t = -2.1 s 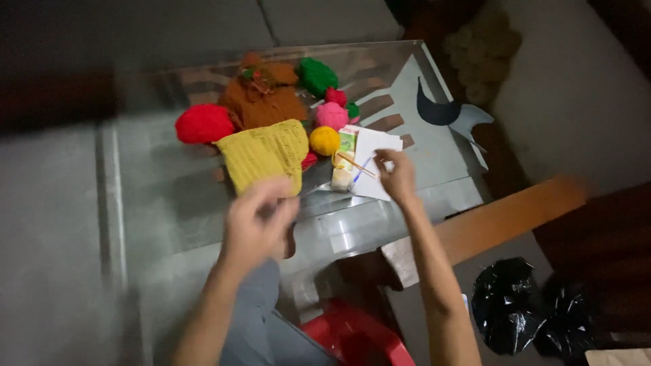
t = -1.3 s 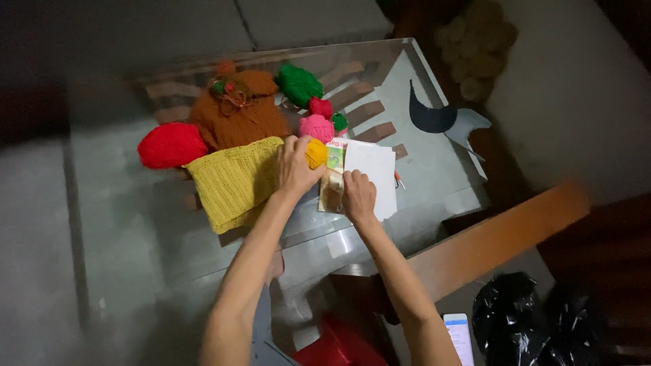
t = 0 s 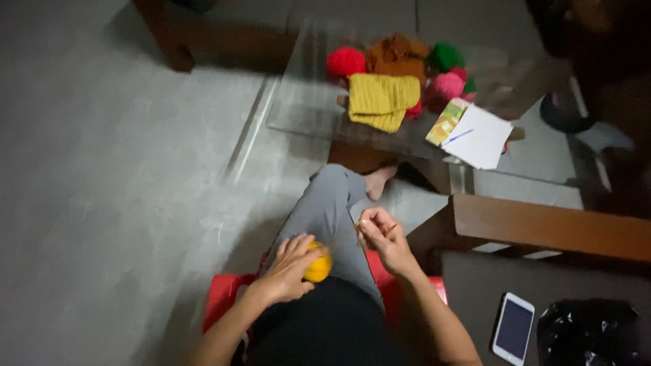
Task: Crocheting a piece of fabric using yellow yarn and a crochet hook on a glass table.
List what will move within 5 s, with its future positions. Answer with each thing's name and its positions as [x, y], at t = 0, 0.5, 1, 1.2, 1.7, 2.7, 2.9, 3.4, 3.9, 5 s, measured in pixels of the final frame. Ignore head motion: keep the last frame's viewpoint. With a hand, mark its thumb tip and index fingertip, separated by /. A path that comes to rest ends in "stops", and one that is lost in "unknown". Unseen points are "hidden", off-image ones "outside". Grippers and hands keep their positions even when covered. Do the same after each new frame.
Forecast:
yellow yarn ball: [316, 262] [367, 256] [367, 256] [367, 256] [367, 256] hidden hidden hidden hidden hidden
left hand: [315, 282]/[328, 246] [334, 261]/[340, 255] [298, 218]/[291, 187] [311, 246]/[315, 221] [344, 245]/[331, 244] [325, 220]/[329, 217] [320, 218]/[322, 216] [327, 219]/[325, 225] [337, 226]/[341, 225] [342, 227]/[332, 195]
right hand: [364, 223]/[361, 227] [359, 229]/[357, 233] [314, 237]/[312, 238] [319, 232]/[317, 233] [330, 221]/[328, 223] [326, 226]/[327, 224] [331, 222]/[336, 213] [330, 225]/[328, 221] [339, 224]/[334, 223] [340, 227]/[340, 226]

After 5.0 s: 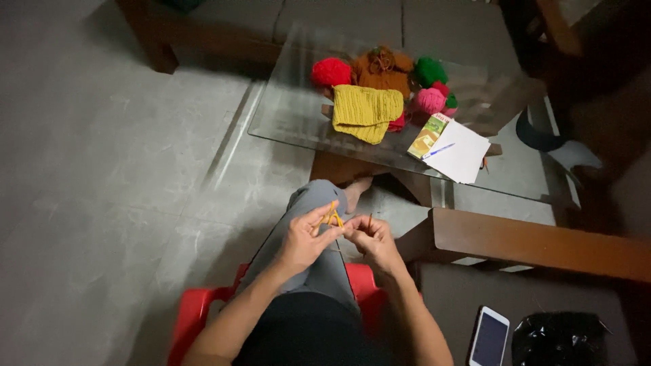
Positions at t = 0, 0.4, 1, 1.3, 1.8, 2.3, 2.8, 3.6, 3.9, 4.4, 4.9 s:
gold crochet hook: [370, 221] [361, 227] [353, 222] [349, 220] [353, 223] [371, 216] [382, 225] [382, 227] [378, 229] [395, 221] [389, 225]
left hand: [345, 233]/[337, 200] [342, 234]/[339, 207] [326, 206]/[318, 190] [331, 202]/[324, 190] [350, 222]/[344, 204] [331, 203]/[331, 203] [350, 230]/[339, 193] [340, 225]/[342, 199] [344, 231]/[327, 189] [353, 240]/[329, 192] [361, 233]/[337, 187]
right hand: [343, 233]/[344, 233] [337, 240]/[339, 241] [365, 224]/[356, 206] [353, 230]/[345, 214] [347, 225]/[345, 217] [355, 224]/[361, 199] [368, 217]/[363, 207] [371, 222]/[360, 213] [367, 224]/[359, 215] [385, 215]/[379, 207] [381, 218]/[374, 212]

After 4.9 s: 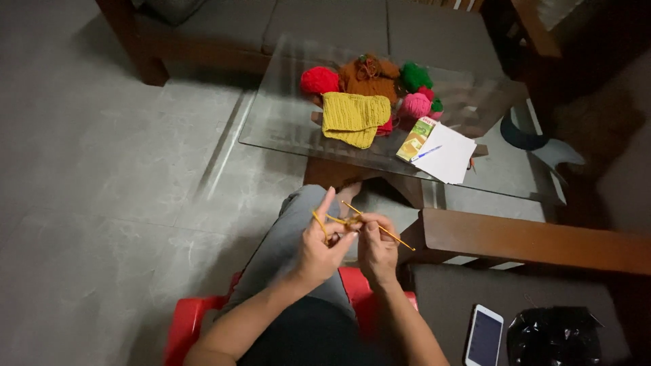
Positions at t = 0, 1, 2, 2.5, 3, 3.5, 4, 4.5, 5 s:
gold crochet hook: [378, 226] [376, 232] [384, 245] [388, 261] [372, 272] [344, 244] [335, 243] stops
left hand: [351, 235]/[327, 191] [326, 207]/[326, 226] [290, 228]/[307, 209] [349, 259]/[318, 180] [343, 260]/[331, 214] [313, 238]/[292, 198] [307, 235]/[292, 195] stops
right hand: [370, 219]/[363, 214] [374, 228]/[360, 235] [385, 245]/[375, 253] [382, 262]/[365, 265] [371, 291]/[372, 265] [457, 356]/outside [456, 362]/[481, 361] stops

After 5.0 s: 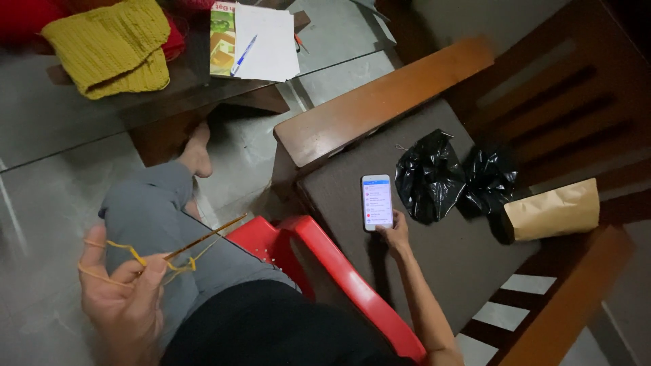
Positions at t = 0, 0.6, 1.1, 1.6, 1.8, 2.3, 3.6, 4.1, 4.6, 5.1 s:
gold crochet hook: [201, 239] [200, 236] [193, 227] [191, 226] [192, 228] [198, 226] [185, 232] [179, 227] [193, 218] [196, 213]
white smartphone: [377, 202] [372, 194] [372, 202] [357, 219] [354, 222] [348, 225] [283, 333] stops
left hand: [155, 261]/[100, 226] [155, 258]/[99, 227] [148, 249]/[89, 220] [147, 248]/[88, 221] [147, 250]/[91, 221] [149, 249]/[94, 217] [140, 255]/[81, 220] [131, 259]/[72, 231] [155, 244]/[90, 219] [146, 236]/[67, 198]
right hand: [377, 227]/[389, 210] [359, 213]/[395, 191] [359, 223]/[392, 194] [347, 235]/[377, 203] [352, 240]/[382, 206] [352, 245]/[381, 207] [327, 231]/[318, 210] [329, 312]/[311, 310] [288, 302]/[297, 314] [188, 225]/[154, 189]

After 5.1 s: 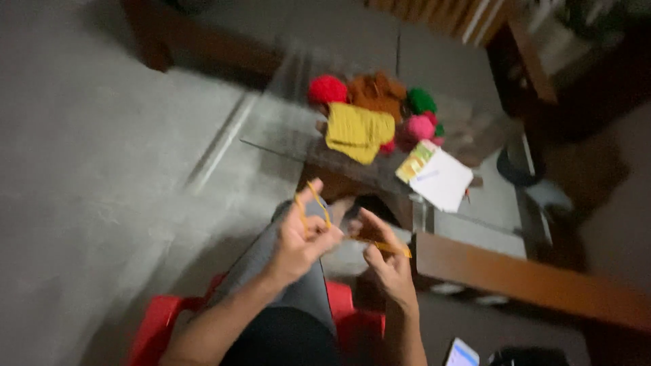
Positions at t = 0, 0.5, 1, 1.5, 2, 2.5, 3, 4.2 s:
gold crochet hook: [372, 244] [374, 244] [374, 244] [381, 253] [397, 268] [389, 265] [400, 260] [400, 269]
left hand: [338, 233]/[320, 185] [341, 242]/[310, 179] [315, 216]/[303, 224] [357, 245]/[339, 181] [363, 243]/[354, 186] [363, 248]/[349, 188] [352, 248]/[345, 187] [353, 230]/[342, 188]
right hand: [366, 246]/[363, 214] [355, 238]/[355, 231] [378, 242]/[374, 236] [361, 247]/[362, 241] [378, 256]/[367, 242] [371, 255]/[369, 243] [392, 257]/[380, 245] [389, 263]/[380, 246]

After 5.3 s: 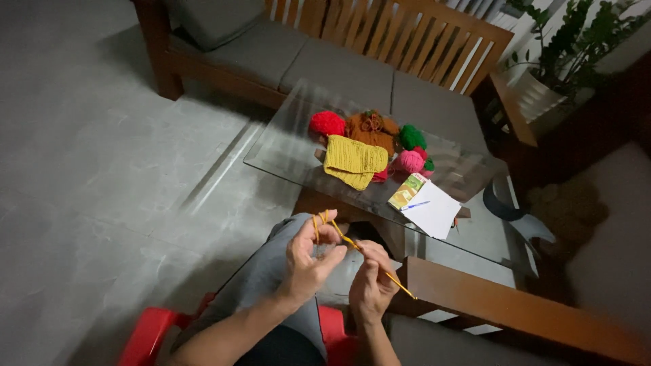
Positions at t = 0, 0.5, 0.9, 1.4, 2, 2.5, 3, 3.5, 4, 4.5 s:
gold crochet hook: [380, 267] [378, 272] [380, 267] [381, 261] [383, 265] [390, 280] [387, 294] [382, 290] [370, 301] [382, 264]
left hand: [342, 247]/[336, 239] [349, 250]/[339, 213] [346, 253]/[339, 211] [351, 252]/[338, 210] [344, 251]/[337, 212] [342, 252]/[343, 220] [339, 259]/[349, 229] [339, 250]/[340, 217] [336, 250]/[341, 224] [348, 252]/[341, 213]
right hand: [371, 261]/[364, 251] [366, 264]/[360, 253] [372, 263]/[360, 252] [376, 259]/[366, 249] [374, 261]/[365, 251] [380, 275]/[370, 264] [375, 289]/[367, 277] [368, 281]/[359, 273] [354, 281]/[349, 271] [371, 258]/[365, 249]

